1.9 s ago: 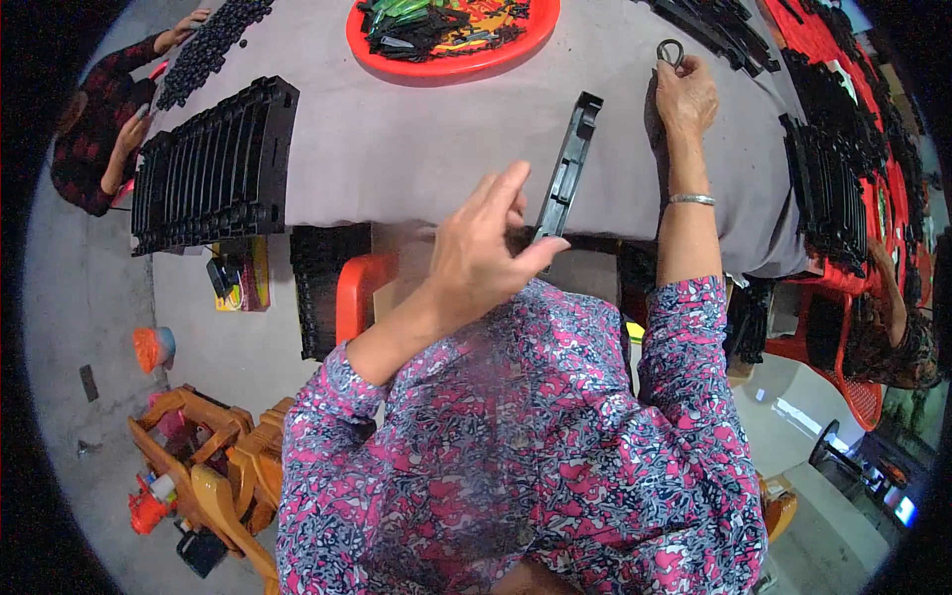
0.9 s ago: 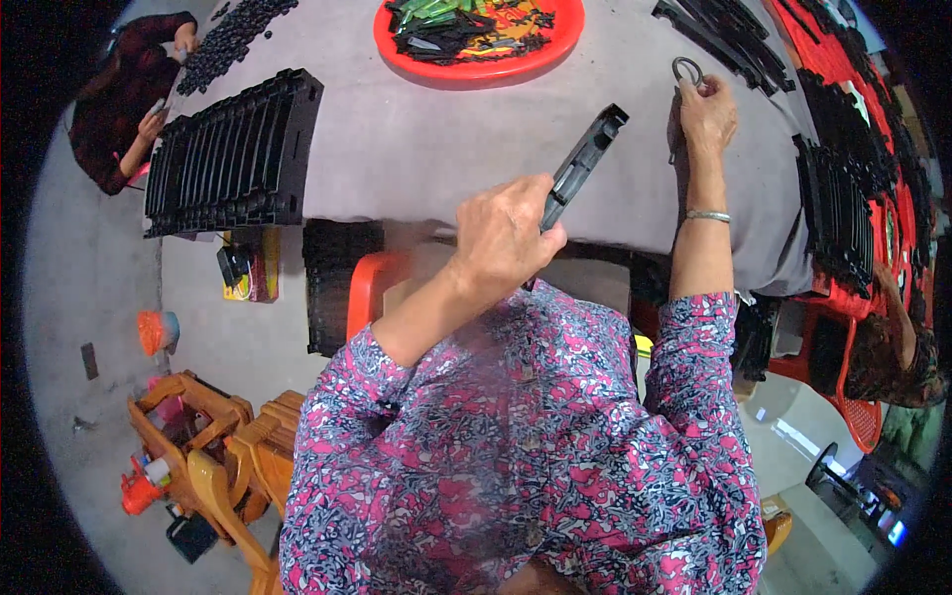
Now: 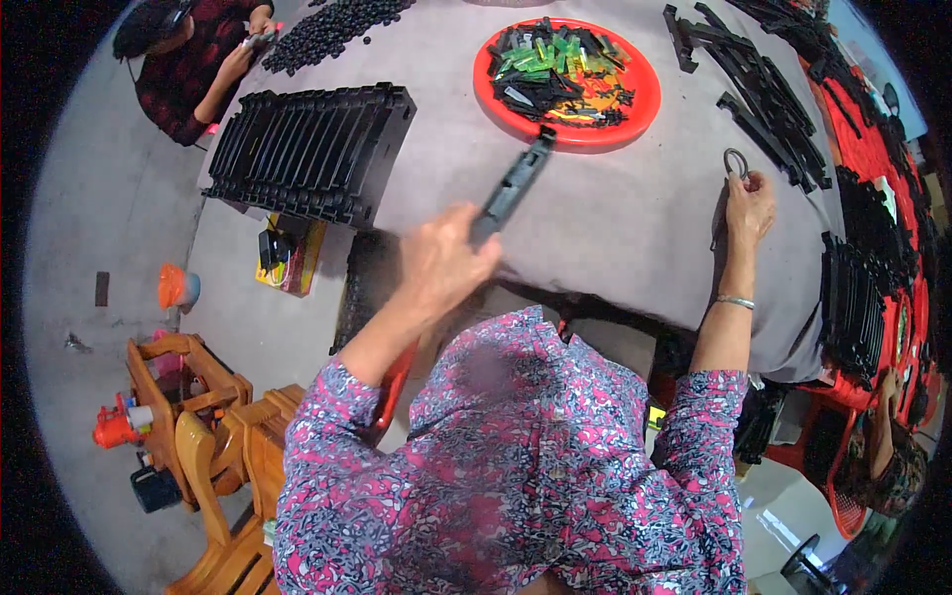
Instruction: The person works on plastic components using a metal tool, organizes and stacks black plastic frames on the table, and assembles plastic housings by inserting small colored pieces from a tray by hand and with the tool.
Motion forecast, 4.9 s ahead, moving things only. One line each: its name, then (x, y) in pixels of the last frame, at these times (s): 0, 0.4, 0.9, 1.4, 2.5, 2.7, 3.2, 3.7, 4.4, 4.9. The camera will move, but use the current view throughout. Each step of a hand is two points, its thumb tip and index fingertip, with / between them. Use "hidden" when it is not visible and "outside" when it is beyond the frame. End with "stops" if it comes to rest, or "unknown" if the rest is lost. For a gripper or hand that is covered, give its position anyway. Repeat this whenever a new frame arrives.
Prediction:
long black plastic housing: (509, 193) (437, 168) (448, 160) (440, 175) stops
long black plastic housing: (756, 137) (756, 137) (756, 137) (756, 137) (758, 136) (758, 139) (681, 164) (607, 234) (615, 240) (616, 245)
left hand: (494, 237)/(471, 224) (436, 210)/(412, 198) (486, 201)/(465, 158) (536, 128)/(508, 112) (592, 215)/(594, 195) (595, 219)/(598, 200) (602, 214)/(575, 154) (586, 248)/(589, 209) (589, 253)/(589, 218) (595, 256)/(598, 225)
right hand: (731, 172)/(748, 173) (729, 174)/(745, 173) (726, 174)/(744, 174) (727, 174)/(743, 176) (760, 156)/(772, 149) (767, 158)/(776, 143) (706, 187)/(703, 191) (645, 238)/(644, 225) (662, 101)/(660, 100) (625, 43)/(633, 37)

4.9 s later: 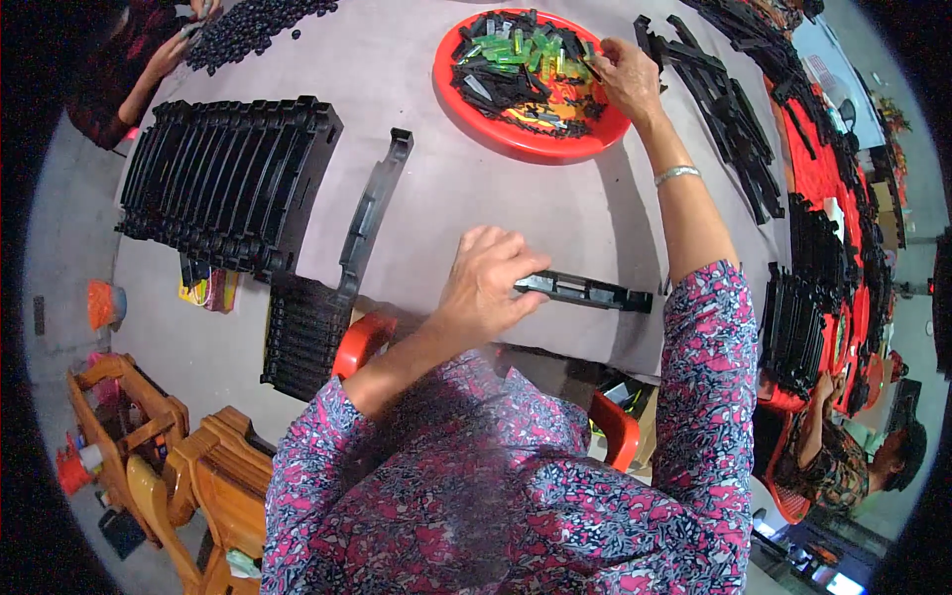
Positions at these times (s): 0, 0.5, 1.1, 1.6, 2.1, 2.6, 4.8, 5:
long black plastic housing: (562, 289) (561, 291) (565, 288) (557, 297) (557, 296) (566, 298) (568, 305) (569, 306)
small translucent green insert: hidden (561, 74) (650, 230) (572, 294) (564, 291) hidden (571, 297) (572, 298)
left hand: (538, 295)/(543, 264) (539, 303)/(548, 269) (536, 299)/(541, 271) (530, 312)/(539, 277) (535, 305)/(546, 272) (563, 285)/(566, 268) (533, 311)/(547, 285) (535, 313)/(548, 286)
right hand: (590, 54)/(598, 47) (561, 70)/(569, 59) (652, 210)/(648, 200) (585, 300)/(586, 279) (584, 297)/(588, 281) (585, 291)/(587, 278) (688, 222)/(705, 220) (680, 197)/(695, 194)

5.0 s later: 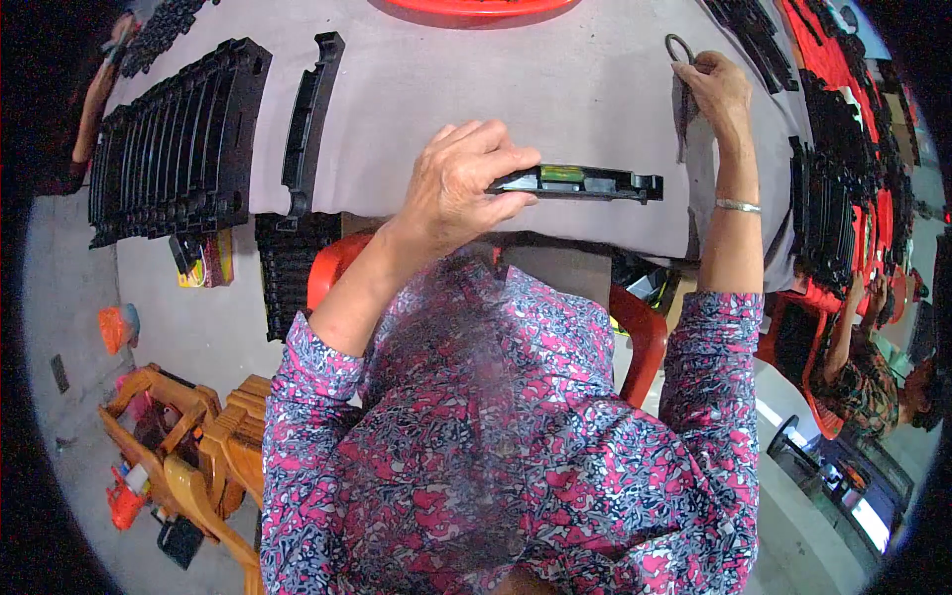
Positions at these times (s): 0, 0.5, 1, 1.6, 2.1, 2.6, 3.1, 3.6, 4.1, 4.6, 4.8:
metal rod tool with loop handle: (683, 89) (679, 85) (682, 142) (659, 151) (675, 156) (714, 102) (683, 108) stops
small black plastic strip: hidden hidden hidden hidden hidden hidden hidden outside (530, 25) (547, 146) (553, 144)
left hand: (521, 197)/(531, 163) (525, 199)/(535, 163) (527, 198)/(534, 158) (526, 198)/(534, 157) (525, 197)/(533, 159) (524, 195)/(534, 160) (531, 207)/(537, 170) (538, 208)/(543, 174) (532, 171)/(516, 110) (534, 159)/(532, 134) (536, 153)/(535, 142)
right hand: (676, 63)/(693, 62) (674, 74)/(669, 68) (756, 85)/(715, 126) (699, 90)/(678, 140) (718, 106)/(698, 153) (724, 41)/(720, 83) (659, 51)/(670, 43) outside (550, 33)/(547, 20) (563, 155)/(556, 142) (572, 144)/(571, 141)

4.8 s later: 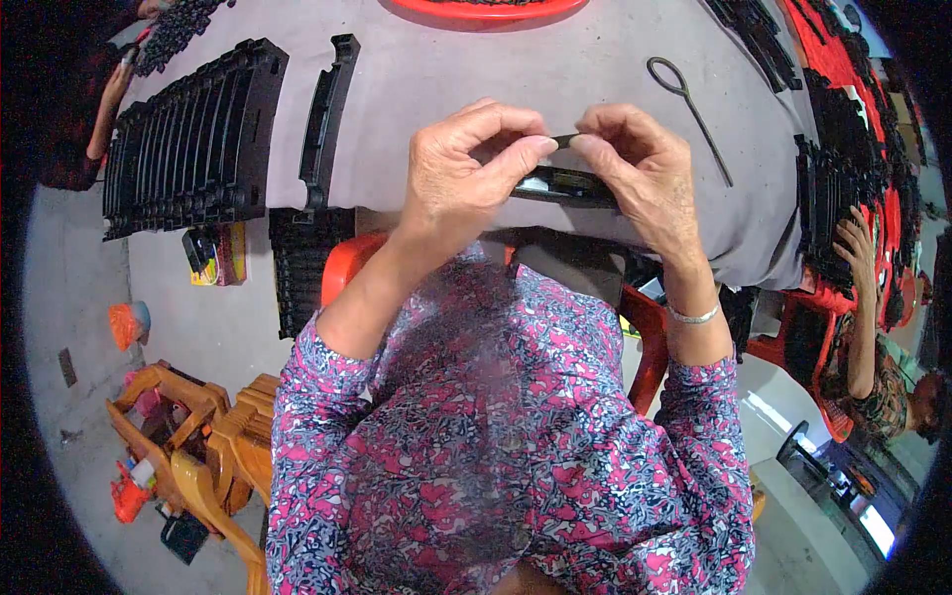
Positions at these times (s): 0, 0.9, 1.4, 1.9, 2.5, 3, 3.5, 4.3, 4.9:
small black plastic strip: (564, 141) (601, 185) (586, 180) (581, 184) (584, 187) (578, 190) (576, 189) hidden hidden
left hand: (547, 150)/(546, 139) (547, 205)/(553, 169) (557, 212)/(555, 176) (553, 215)/(554, 176) (546, 217)/(553, 180) (545, 216)/(554, 182) (543, 219)/(552, 182) (531, 222)/(560, 198) (529, 228)/(551, 201)
right hand: (582, 142)/(581, 140) (624, 173)/(626, 189) (608, 179)/(610, 196) (605, 174)/(610, 191) (606, 174)/(617, 186) (604, 174)/(605, 193) (599, 178)/(608, 187) (601, 188)/(606, 180) (572, 218)/(572, 196)

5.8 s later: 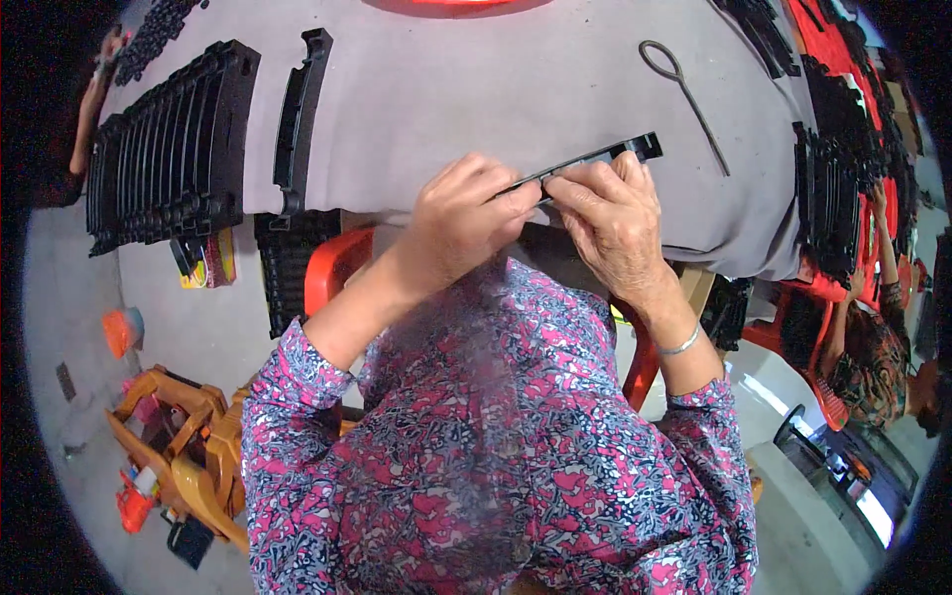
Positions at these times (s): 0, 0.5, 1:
left hand: (521, 215)/(536, 189) (500, 205)/(518, 186) (547, 206)/(559, 187)
right hand: (561, 209)/(554, 190) (709, 148)/(710, 139) (648, 71)/(679, 68)

